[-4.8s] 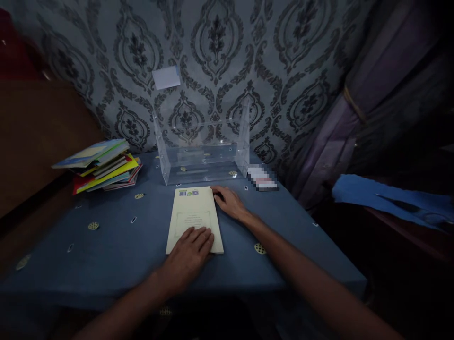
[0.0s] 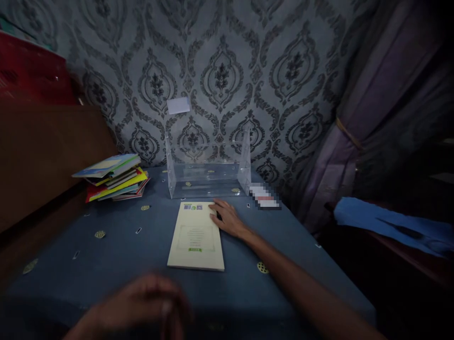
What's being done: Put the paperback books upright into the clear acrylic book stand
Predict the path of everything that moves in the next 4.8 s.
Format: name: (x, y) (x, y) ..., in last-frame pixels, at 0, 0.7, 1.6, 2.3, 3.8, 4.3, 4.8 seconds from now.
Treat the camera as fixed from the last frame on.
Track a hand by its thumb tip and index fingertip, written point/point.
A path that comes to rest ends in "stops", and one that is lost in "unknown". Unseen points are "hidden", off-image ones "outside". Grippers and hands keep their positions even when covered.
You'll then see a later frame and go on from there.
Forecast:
left hand: (183, 308)/(198, 315) (182, 217)/(184, 209) (197, 210)/(204, 205) (211, 247)/(227, 245) (175, 212)/(180, 215) (185, 212)/(190, 210) (184, 212)/(190, 210)
right hand: (212, 215)/(209, 207) (189, 216)/(185, 207) (220, 208)/(213, 198) (217, 212)/(210, 202) (228, 225)/(227, 228) (224, 213)/(214, 208) (232, 227)/(222, 224)

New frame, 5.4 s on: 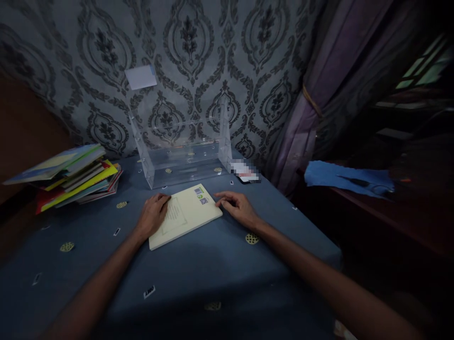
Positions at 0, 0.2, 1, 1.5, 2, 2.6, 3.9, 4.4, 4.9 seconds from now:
left hand: (166, 204)/(173, 200) (166, 204)/(173, 200) (167, 205)/(172, 202) (330, 312)/(329, 299) (227, 248)/(232, 240) (198, 218)/(197, 216) (155, 248)/(161, 225) (153, 231)/(157, 234) (153, 235)/(155, 233)
right hand: (221, 202)/(212, 197) (221, 202)/(212, 198) (221, 202)/(213, 197) (217, 180)/(213, 180) (212, 191)/(207, 190) (217, 194)/(210, 194) (213, 201)/(207, 202) (180, 226)/(177, 227) (175, 235)/(170, 230)

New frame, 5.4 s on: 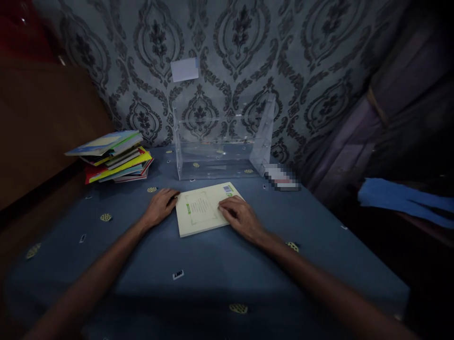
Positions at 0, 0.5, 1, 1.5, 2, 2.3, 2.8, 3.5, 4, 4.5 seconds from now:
cream and green paperback book: (209, 209) (209, 210) (213, 212) (217, 224) (221, 224) (219, 213) (219, 213) (217, 215) (227, 219) (226, 219)
left hand: (177, 199)/(181, 196) (177, 199)/(181, 195) (177, 200)/(182, 198) (196, 210)/(191, 217) (209, 195)/(205, 200) (213, 181)/(210, 181) (188, 215)/(205, 211) (204, 199)/(209, 194) (207, 199)/(212, 197) (227, 191)/(235, 191)
right hand: (222, 209)/(217, 212) (236, 210)/(229, 207) (221, 263)/(216, 246) (246, 232)/(240, 223) (241, 222)/(235, 208) (241, 213)/(236, 200) (253, 207)/(237, 204) (240, 196)/(239, 191) (242, 195)/(233, 189) (242, 197)/(233, 192)

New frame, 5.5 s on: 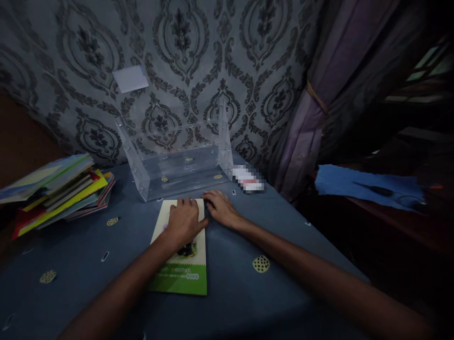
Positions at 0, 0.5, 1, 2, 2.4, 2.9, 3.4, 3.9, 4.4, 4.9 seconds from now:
cream and green paperback book: (180, 242) (167, 248) (167, 248) (196, 245) (197, 244) (195, 240) stops
left hand: (205, 216)/(194, 208) (199, 222)/(193, 222) (199, 219)/(193, 223) (169, 216)/(170, 214) (168, 215)/(171, 211) (161, 216)/(168, 211) (161, 218)/(168, 211) (161, 216)/(169, 210) (162, 216)/(170, 210) (162, 220)/(169, 215)
right hand: (209, 205)/(200, 199) (213, 207)/(204, 209) (214, 205)/(203, 204) (188, 217)/(182, 209) (200, 208)/(195, 201) (203, 209)/(197, 201) (205, 212)/(199, 205) stops

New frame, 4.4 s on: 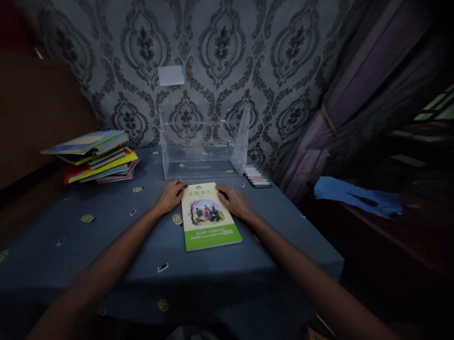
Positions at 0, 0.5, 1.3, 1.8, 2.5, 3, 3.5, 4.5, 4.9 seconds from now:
cream and green paperback book: (207, 213) (208, 214) (200, 214) (203, 212) (203, 214) (200, 212) (193, 209) (201, 210) (201, 210)
left hand: (182, 190)/(188, 188) (183, 193)/(188, 191) (194, 201)/(197, 198) (215, 245)/(216, 234) (214, 249)/(213, 240) (207, 247)/(217, 232) (173, 232)/(192, 214) (227, 207)/(220, 206) (226, 206)/(220, 209)
right hand: (219, 193)/(213, 188) (219, 193)/(213, 190) (220, 198)/(214, 196) (228, 215)/(220, 212) (232, 236)/(221, 231) (217, 200)/(212, 191) (223, 185)/(217, 185) (229, 182)/(226, 187) (233, 179)/(227, 183)

